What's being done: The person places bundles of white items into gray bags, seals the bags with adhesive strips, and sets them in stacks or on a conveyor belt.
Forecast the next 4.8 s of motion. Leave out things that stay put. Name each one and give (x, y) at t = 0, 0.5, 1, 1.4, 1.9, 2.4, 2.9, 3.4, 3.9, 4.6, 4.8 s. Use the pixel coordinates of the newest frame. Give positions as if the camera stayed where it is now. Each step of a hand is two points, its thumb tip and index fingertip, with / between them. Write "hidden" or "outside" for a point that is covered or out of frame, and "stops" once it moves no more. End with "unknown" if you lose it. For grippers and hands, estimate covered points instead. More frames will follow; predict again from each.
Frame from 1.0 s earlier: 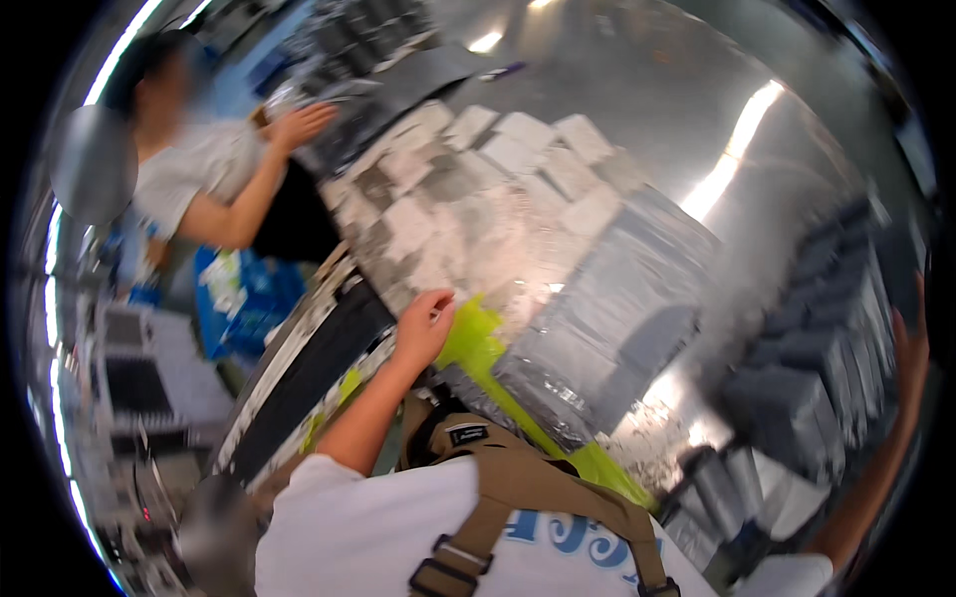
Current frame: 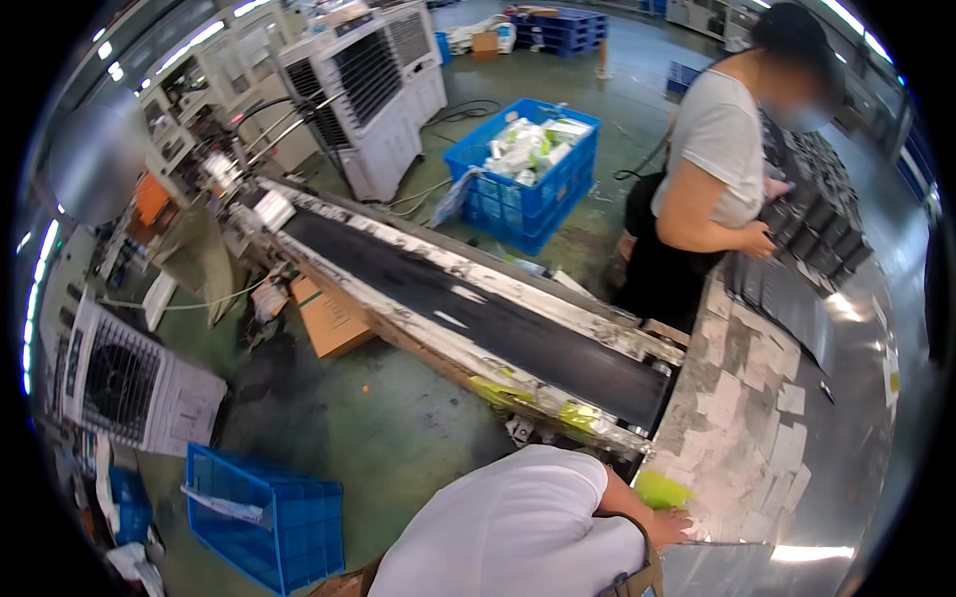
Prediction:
flat gray plastic bags: (717, 575) (691, 578) (683, 589) (689, 578) (686, 580) (681, 583) (685, 586) (683, 587) outside (672, 576) (674, 575)
left hand: (656, 550)/(679, 539) (646, 530)/(670, 517) (650, 549)/(677, 534) (628, 565)/(662, 561) (642, 545)/(672, 534) (639, 541)/(667, 533) (637, 539)/(665, 531) (633, 526)/(662, 518) (634, 522)/(664, 515) (643, 545)/(669, 536) (642, 543)/(670, 532)
right hand: outside outside outside (619, 596)/outside (619, 596)/outside outside outside outside outside outside outside

